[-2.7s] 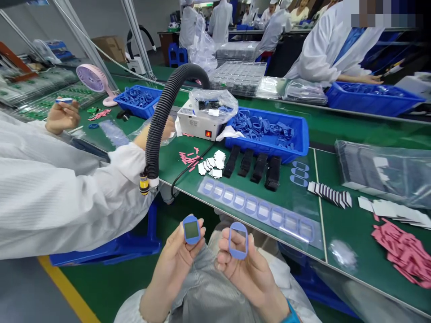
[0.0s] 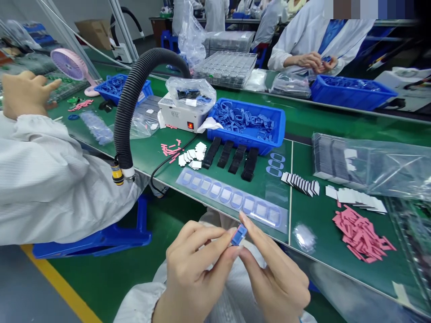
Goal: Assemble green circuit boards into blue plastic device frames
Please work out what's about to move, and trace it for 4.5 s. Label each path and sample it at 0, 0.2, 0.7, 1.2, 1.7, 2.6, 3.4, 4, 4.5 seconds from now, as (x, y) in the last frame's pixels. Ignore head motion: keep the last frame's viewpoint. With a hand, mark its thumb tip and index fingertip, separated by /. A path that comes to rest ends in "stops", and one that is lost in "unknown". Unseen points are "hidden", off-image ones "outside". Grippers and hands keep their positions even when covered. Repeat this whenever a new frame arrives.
blue device frame with screen: (238, 236) (244, 246) (254, 261) (248, 254) (249, 254) (243, 245) (246, 234) (246, 240) (244, 250)
thin blue front cover: (239, 235) (244, 245) (254, 261) (248, 254) (249, 255) (243, 243) (246, 233) (246, 239) (244, 253)
left hand: (234, 244)/(248, 231) (231, 253)/(252, 239) (244, 268)/(257, 247) (248, 257)/(252, 256) (238, 254)/(246, 257) (234, 243)/(236, 247) (238, 236)/(242, 233) (240, 242)/(242, 241) (237, 244)/(243, 240)
right hand: (239, 246)/(249, 227) (239, 251)/(240, 229) (257, 261)/(251, 259) (251, 254)/(249, 254) (239, 255)/(256, 241) (250, 247)/(247, 243) (241, 239)/(252, 227) (244, 241)/(250, 240) (259, 252)/(252, 244)

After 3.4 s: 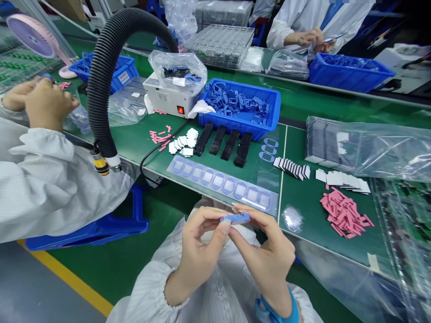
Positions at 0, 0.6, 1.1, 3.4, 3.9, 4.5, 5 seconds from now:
blue device frame with screen: (235, 219) (235, 225) (232, 234) hidden (277, 241) (268, 235) (260, 226)
thin blue front cover: (235, 218) (235, 224) (232, 238) hidden hidden hidden hidden
green circuit board: hidden hidden hidden (368, 239) (298, 243) (284, 222) (273, 228)
left hand: (227, 221)/(230, 219) (228, 227)/(230, 226) (225, 230)/(231, 225) unknown
right hand: (230, 224)/(240, 213) (233, 226)/(239, 225) (247, 235)/(239, 228) (399, 247)/(384, 245) (311, 262)/(305, 255) (292, 233)/(286, 211) (275, 242)/(274, 216)

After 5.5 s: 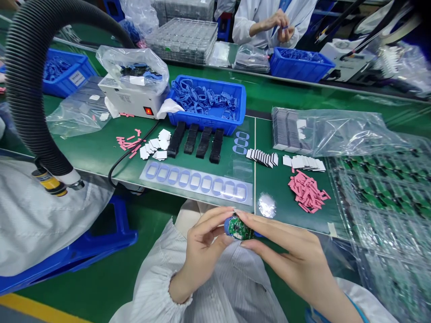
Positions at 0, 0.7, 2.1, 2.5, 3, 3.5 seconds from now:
blue device frame with screen: (234, 227) (227, 225) (242, 234) (242, 238) (243, 232) (232, 232)
green circuit board: (239, 228) (229, 230) (242, 240) (243, 243) (243, 236) (232, 235)
left hand: (235, 237)/(233, 214) (230, 231)/(228, 219) (232, 239)/(243, 225) (235, 240)/(244, 224) (246, 253)/(236, 215) (233, 243)/(231, 222)
right hand: (246, 239)/(238, 216) (250, 237)/(234, 224) (247, 238)/(244, 231) (252, 241)/(244, 231) (254, 226)/(248, 222) (239, 244)/(237, 222)

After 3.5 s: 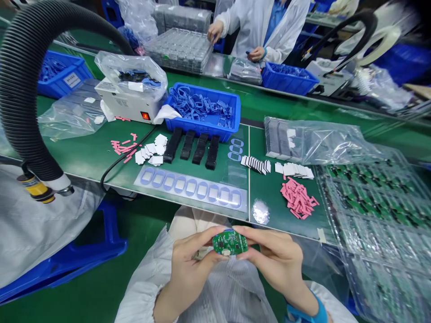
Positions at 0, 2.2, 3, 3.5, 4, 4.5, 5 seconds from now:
dark screen panel: hidden hidden (217, 177) (232, 272) (238, 260) (238, 259) (243, 261)
left hand: (230, 252)/(228, 230) (212, 259)/(215, 244) (208, 247)/(218, 241) (228, 279)/(250, 261) (243, 272)/(251, 243) (242, 274)/(251, 243) (247, 279)/(257, 244)
right hand: (236, 253)/(234, 231) (229, 160)/(228, 151) (216, 178)/(228, 190) (238, 257)/(244, 270) (251, 243)/(247, 253) (251, 241)/(247, 252) (258, 245)/(252, 253)

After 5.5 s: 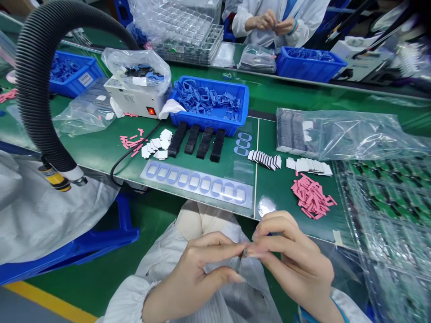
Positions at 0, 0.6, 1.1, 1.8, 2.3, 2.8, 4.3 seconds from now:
dark screen panel: (241, 258) (245, 254) (221, 227) (240, 253) (234, 252) (237, 254) (241, 257)
clear protective film: hidden (250, 248) (263, 206) hidden hidden hidden hidden
left hand: (245, 276)/(252, 238) (253, 271)/(257, 241) (224, 225)/(229, 215) (230, 250)/(253, 249) (236, 265)/(243, 241) (242, 270)/(246, 235) (252, 285)/(248, 249)
right hand: (255, 241)/(248, 253) (256, 245)/(252, 253) (269, 206)/(271, 205) (232, 258)/(235, 241) (250, 241)/(249, 251) (249, 240)/(246, 249) (251, 243)/(247, 250)

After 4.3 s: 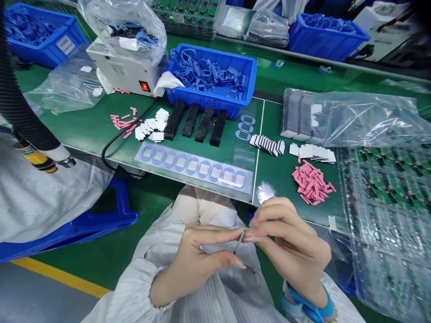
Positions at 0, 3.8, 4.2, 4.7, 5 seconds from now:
dark screen panel: (239, 242) hidden (267, 181) (239, 191) (241, 222)
blue plastic device frame: hidden (222, 64) (238, 179) (239, 230) (211, 230)
left hand: (249, 269)/(248, 234) (234, 69)/(230, 73) (257, 170)/(241, 171) (238, 240)/(242, 232) (200, 227)/(215, 243)

